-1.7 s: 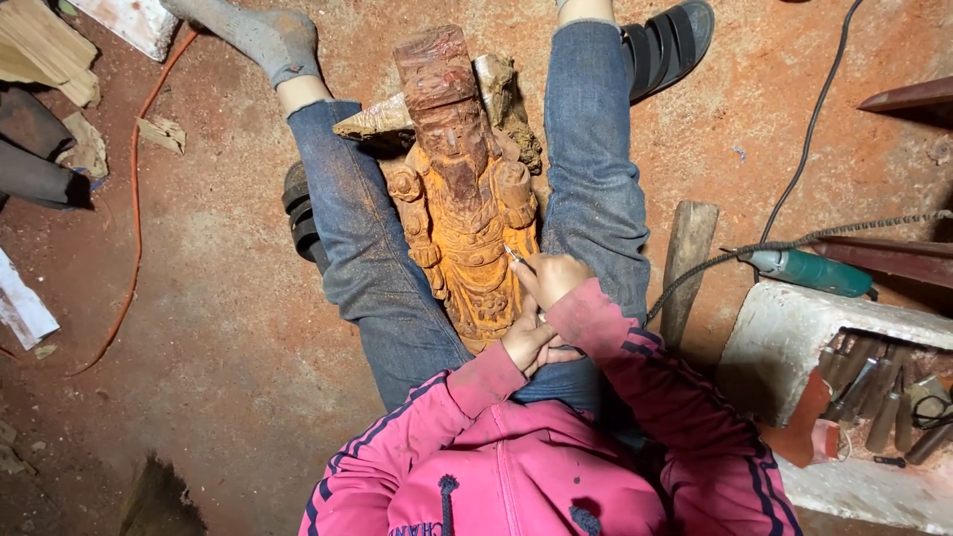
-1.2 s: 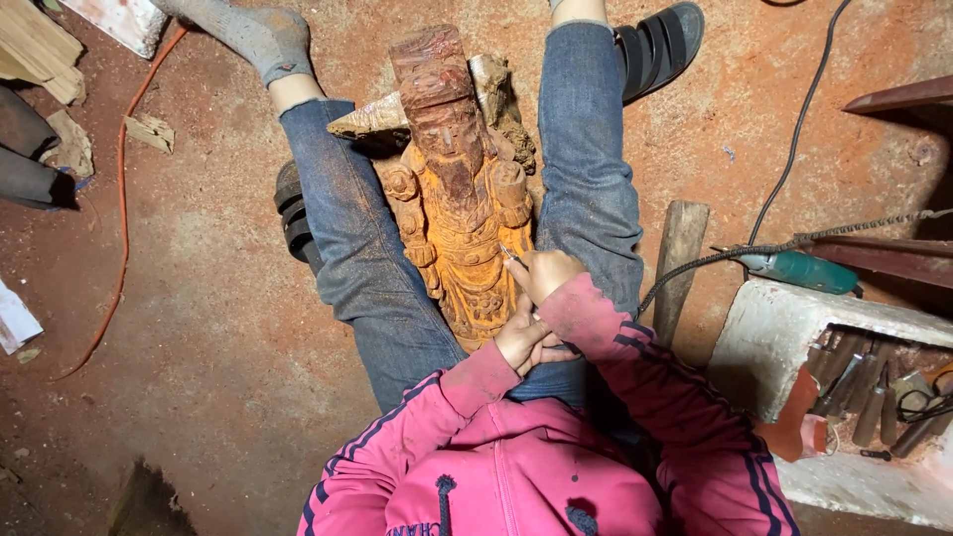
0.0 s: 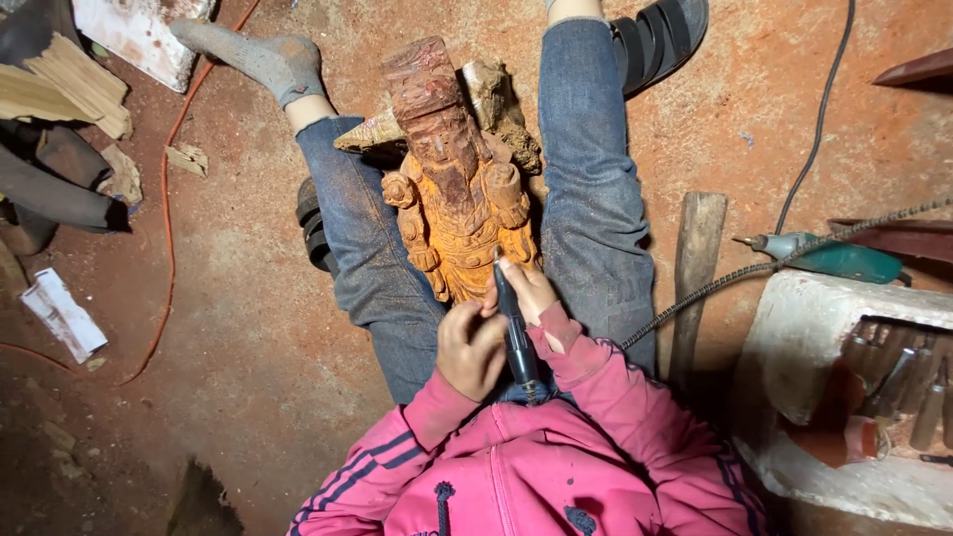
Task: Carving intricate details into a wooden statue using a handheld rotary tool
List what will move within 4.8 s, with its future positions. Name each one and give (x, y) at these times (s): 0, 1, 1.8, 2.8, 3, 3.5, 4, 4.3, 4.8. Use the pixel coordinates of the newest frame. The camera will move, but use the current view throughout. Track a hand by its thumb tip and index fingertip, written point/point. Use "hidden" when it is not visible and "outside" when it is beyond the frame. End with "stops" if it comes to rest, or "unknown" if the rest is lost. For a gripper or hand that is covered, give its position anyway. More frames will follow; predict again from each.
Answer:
black rotary carving handpiece: (514, 328) (542, 297) (485, 317) (444, 274) (443, 276) (445, 290) (467, 311) (462, 318) (450, 324)
left hand: (504, 336)/(510, 315) (588, 298)/(576, 299) (493, 338)/(505, 331) (483, 253)/(469, 263) (485, 254)/(476, 259) (495, 266)/(478, 281) (511, 291)/(502, 296) (510, 291)/(500, 297) (490, 323)/(483, 315)
right hand: (503, 256)/(489, 280) (492, 251)/(481, 271) (480, 259)/(471, 266) (485, 248)/(481, 254) (483, 255)/(479, 259) (479, 254)/(466, 257) (485, 281)/(465, 278) (478, 294)/(459, 293) (473, 287)/(450, 296)

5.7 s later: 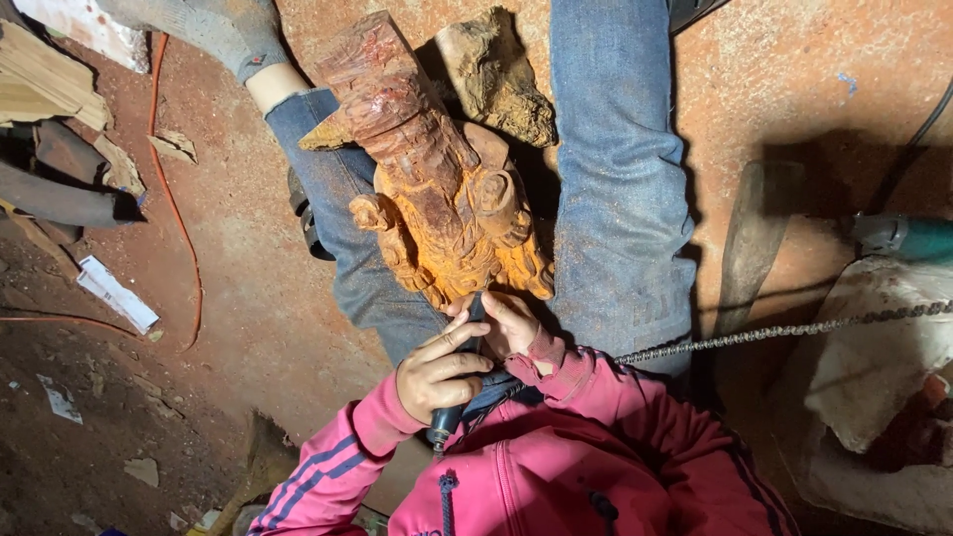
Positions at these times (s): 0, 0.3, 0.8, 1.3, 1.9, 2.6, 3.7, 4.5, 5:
black rotary carving handpiece: (460, 368) (464, 362) (456, 360) (431, 358) (426, 351) (453, 364) (442, 367) (456, 366) (450, 366)
left hand: (488, 382)/(478, 389) (493, 376)/(486, 382) (482, 377)/(476, 379) (459, 374)/(446, 381) (450, 364)/(439, 372) (479, 381)/(469, 390) (466, 383)/(454, 395) (474, 380)/(474, 383) (475, 374)/(467, 380)

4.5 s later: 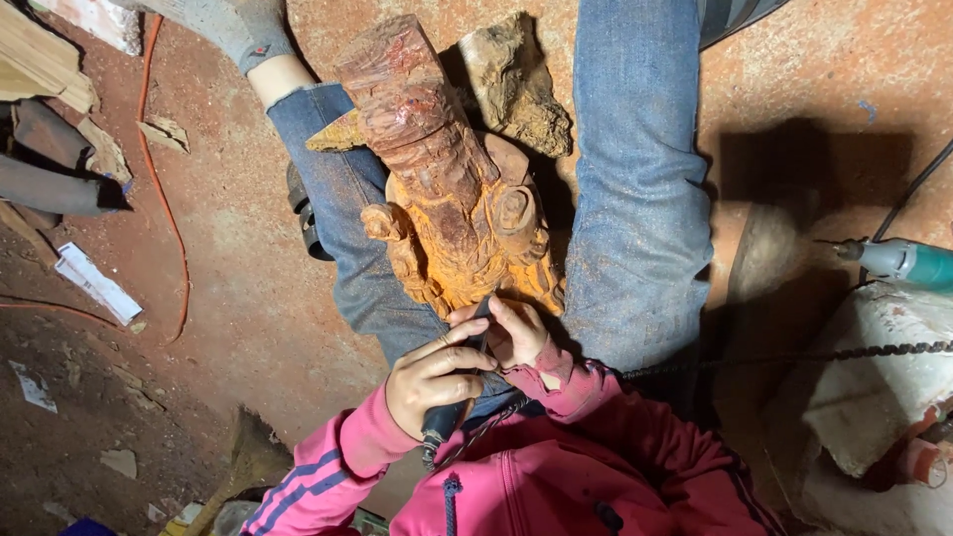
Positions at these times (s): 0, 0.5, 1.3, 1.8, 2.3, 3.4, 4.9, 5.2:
black rotary carving handpiece: (459, 375) (452, 375) (458, 368) (445, 379) (457, 399) (528, 332) (520, 319) (520, 319)
left hand: (484, 394)/(480, 394) (479, 385)/(472, 391) (493, 374)/(480, 381) (470, 392)/(461, 400) (477, 427)/(470, 424) (549, 347)/(529, 297) (534, 337)/(507, 291) (534, 338)/(508, 290)
right hand: (498, 298)/(467, 309) (497, 303)/(464, 313) (504, 299)/(477, 312) (486, 310)/(462, 321) (478, 331)/(460, 344) (491, 312)/(520, 319) (489, 289)/(513, 292) (495, 284)/(522, 292)

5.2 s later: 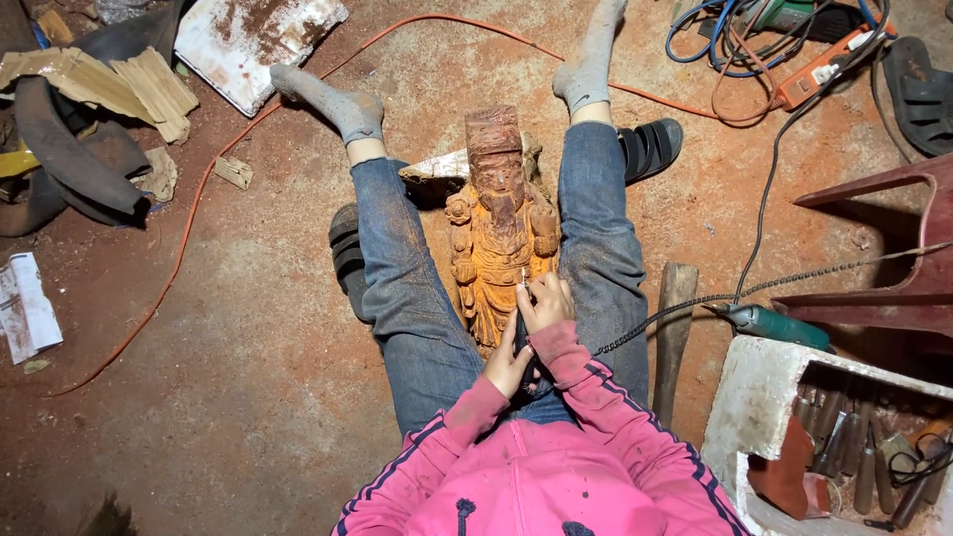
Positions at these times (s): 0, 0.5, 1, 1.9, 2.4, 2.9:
black rotary carving handpiece: (523, 328) (520, 331) (521, 334) (495, 316) stops
left hand: (529, 349)/(514, 310) (534, 350)/(514, 310) (527, 351)/(513, 312) (507, 328)/(512, 288) stops
right hand: (517, 286)/(531, 303) (510, 292)/(524, 302) (514, 289)/(527, 303) (512, 287)/(503, 304) (511, 289)/(502, 302) (500, 291)/(496, 309)

